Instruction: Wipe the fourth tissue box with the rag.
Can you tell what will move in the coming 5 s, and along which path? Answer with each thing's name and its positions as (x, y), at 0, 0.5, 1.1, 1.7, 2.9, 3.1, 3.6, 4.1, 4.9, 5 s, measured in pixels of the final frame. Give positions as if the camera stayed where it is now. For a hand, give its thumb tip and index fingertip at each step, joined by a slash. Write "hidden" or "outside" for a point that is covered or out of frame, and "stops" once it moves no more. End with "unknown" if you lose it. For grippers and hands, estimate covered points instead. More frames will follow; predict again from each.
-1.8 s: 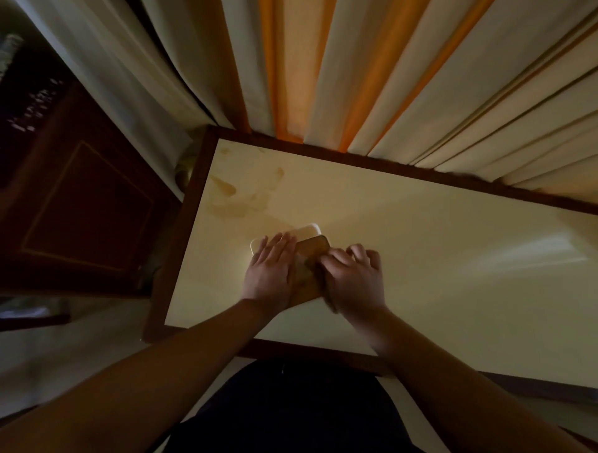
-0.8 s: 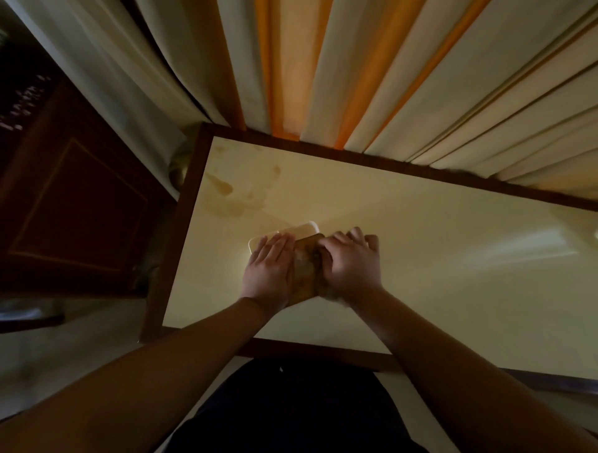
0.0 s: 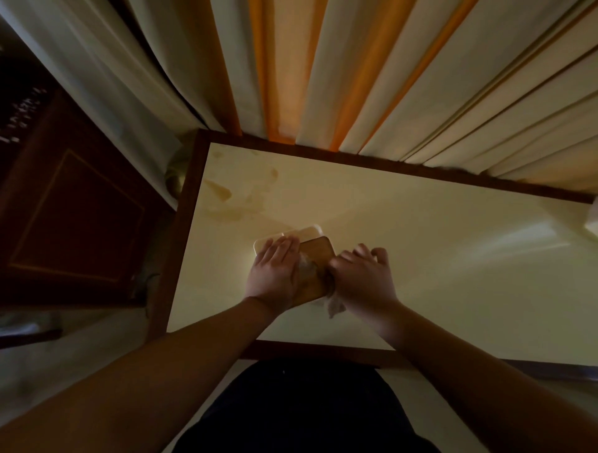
white tissue box with wooden lid: (297, 268) (296, 268) (297, 269) (302, 271) (283, 284) (283, 286) (274, 288) stops
brown rag: (332, 289) (330, 276) (323, 263) (333, 302) (288, 319) (289, 321) (298, 316) (291, 313) (309, 304) (308, 307)
left hand: (294, 258)/(291, 239) (294, 257)/(291, 241) (295, 259)/(295, 241) (298, 260)/(298, 243) (287, 275)/(279, 253) (294, 290)/(288, 265) (267, 282)/(258, 290) (266, 273)/(253, 248) stops
right hand: (336, 287)/(342, 282) (335, 274)/(335, 269) (331, 256)/(327, 250) (343, 294)/(344, 296) (307, 306)/(312, 302) (308, 303)/(312, 302) (302, 286)/(302, 284) (294, 303)/(295, 286) (312, 320)/(308, 318) (307, 308)/(305, 304)

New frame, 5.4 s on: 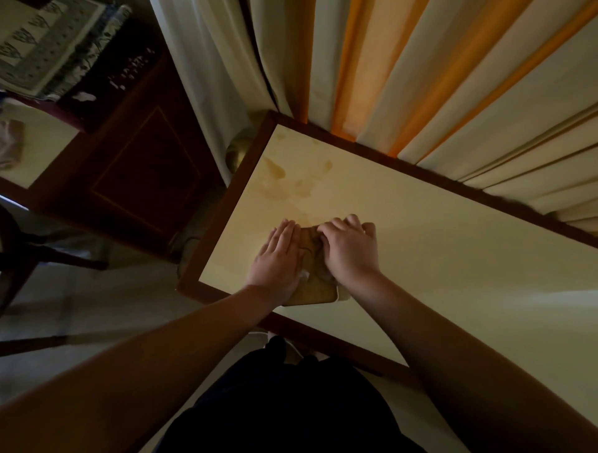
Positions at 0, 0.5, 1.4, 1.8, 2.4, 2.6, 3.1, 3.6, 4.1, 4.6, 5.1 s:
white tissue box with wooden lid: (306, 264) (307, 264) (308, 265) (309, 265) (309, 266) (310, 264) (309, 264) (323, 264) stops
brown rag: (320, 257) (332, 295) (332, 296) (321, 254) (324, 256) (323, 248) (321, 246) (371, 252) (364, 260) (356, 266) (348, 260)
left hand: (301, 251)/(294, 230) (304, 248)/(297, 224) (304, 248)/(296, 227) (306, 254)/(297, 226) (306, 249)/(302, 226) (307, 252)/(301, 229) (309, 250)/(302, 229) (332, 257)/(319, 227) (340, 253)/(326, 223) stops
right hand: (329, 241)/(323, 236) (332, 303)/(332, 294) (334, 302)/(331, 293) (331, 242)/(326, 239) (334, 254)/(329, 243) (332, 244)/(330, 235) (317, 251)/(328, 241) (390, 243)/(387, 235) (359, 264)/(354, 251) (366, 258)/(354, 245) (350, 260)/(354, 236)

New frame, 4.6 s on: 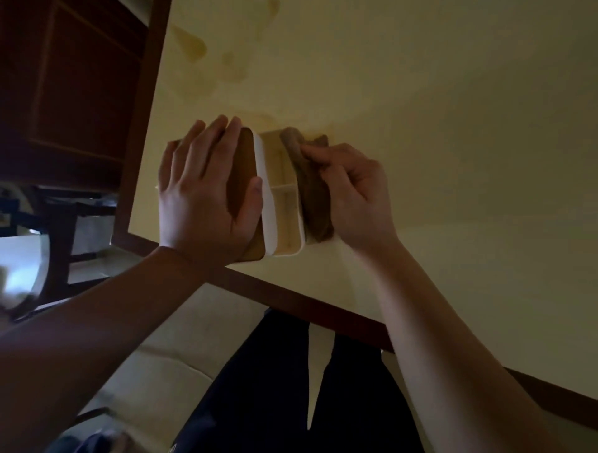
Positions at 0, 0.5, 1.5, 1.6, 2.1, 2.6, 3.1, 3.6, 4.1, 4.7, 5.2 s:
white tissue box with wooden lid: (235, 194) (238, 193) (233, 193) (232, 193) (232, 191) (231, 193) (228, 191) (227, 192) (233, 194) (253, 202) (251, 187)
brown rag: (311, 187) (295, 178) (304, 155) (305, 164) (311, 188) (313, 204) (312, 183) (318, 204) (315, 176) (329, 226) (338, 196)
left hand: (252, 173)/(229, 119) (253, 173)/(229, 118) (249, 172)/(226, 120) (248, 172)/(226, 121) (251, 173)/(226, 119) (251, 173)/(228, 119) (248, 169)/(222, 119) (246, 168)/(220, 118) (254, 172)/(231, 119) (274, 192)/(266, 134) (260, 195)/(284, 143)
right hand: (328, 169)/(304, 149) (294, 177)/(303, 131) (271, 143)/(290, 108) (275, 165)/(296, 126) (282, 187)/(302, 150) (281, 202)/(301, 160) (281, 179)/(297, 142) (289, 204)/(301, 159) (276, 175)/(302, 136) (298, 223)/(324, 181) (311, 194)/(307, 151)

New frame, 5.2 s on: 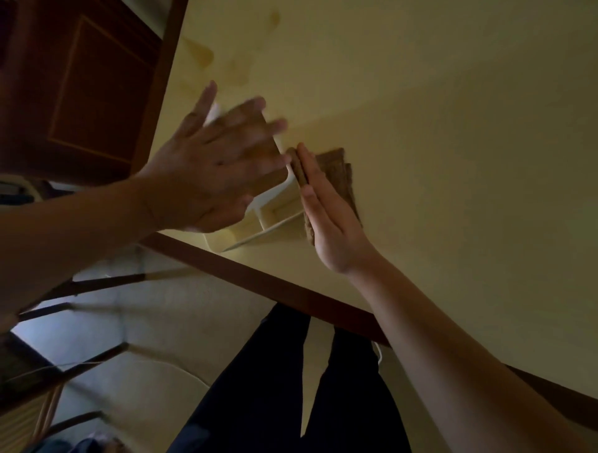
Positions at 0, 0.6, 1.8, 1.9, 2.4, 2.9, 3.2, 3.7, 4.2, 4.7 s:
brown rag: (329, 187) (325, 213) (317, 176) (313, 156) (324, 219) (313, 150) (328, 208) (314, 146) (323, 218) (317, 197)
left hand: (256, 183)/(278, 135) (267, 173)/(225, 126) (267, 177)/(227, 126) (268, 178)/(228, 127) (268, 178)/(229, 128) (267, 178)/(230, 128) stops
right hand: (303, 184)/(301, 145) (300, 219)/(303, 176) (283, 167)/(288, 137) (278, 144)/(284, 114) (303, 223)/(305, 181) (273, 130)/(281, 110) (296, 217)/(304, 171) (277, 126)/(282, 111) (296, 222)/(303, 177) (311, 202)/(305, 164)

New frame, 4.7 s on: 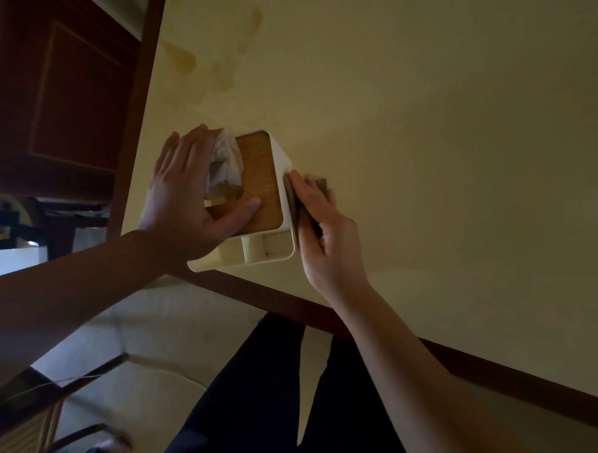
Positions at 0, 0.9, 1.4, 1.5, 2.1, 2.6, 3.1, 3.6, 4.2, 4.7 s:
white tissue box with wooden lid: (231, 194) (237, 172) (264, 161) stops
brown rag: (308, 205) (318, 156) (333, 197) (334, 200) (331, 200) (332, 154) (335, 165) (338, 190) (334, 129) (339, 215)
left hand: (256, 193)/(217, 136) (274, 147)/(172, 99) (302, 199)/(273, 77) (308, 195)/(277, 77) (290, 159)/(272, 87) stops
right hand: (303, 211)/(295, 173) (305, 154)/(310, 117) (329, 191)/(320, 156) (327, 195)/(323, 160) (314, 197)/(317, 160) (302, 144)/(310, 111) (304, 154)/(315, 120) (303, 200)/(313, 153) (307, 92)/(311, 72) (308, 214)/(321, 168)

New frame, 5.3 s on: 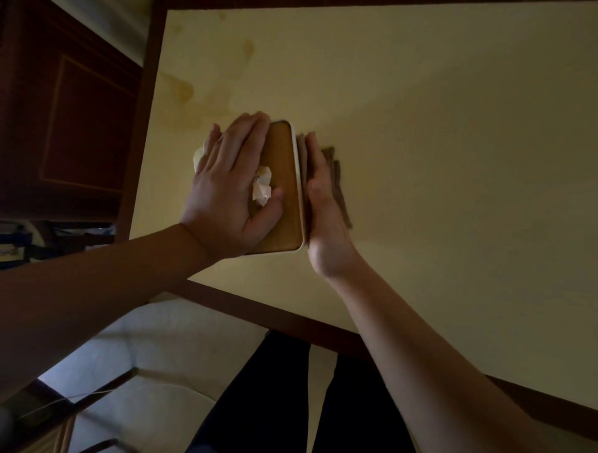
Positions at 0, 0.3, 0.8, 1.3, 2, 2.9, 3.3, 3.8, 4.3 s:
white tissue box with wooden lid: (251, 188) (251, 187) (260, 189) (250, 190) (261, 228) stops
brown rag: (324, 182) (316, 204) (320, 163) (319, 174) (332, 226) (332, 211) (328, 192) (334, 225) (333, 217)
left hand: (280, 182)/(260, 117) (281, 183)/(262, 116) (287, 191)/(285, 121) (290, 161)/(217, 122) (301, 249)/(289, 168) (302, 245)/(289, 166) (302, 246)/(288, 165) stops
right hand: (303, 172)/(303, 143) (322, 213)/(304, 175) (319, 157)/(317, 120) (321, 168)/(313, 134) (322, 230)/(324, 194) (318, 210)/(321, 176) (313, 188)/(318, 152) (320, 226)/(324, 190) (318, 220)/(324, 183)

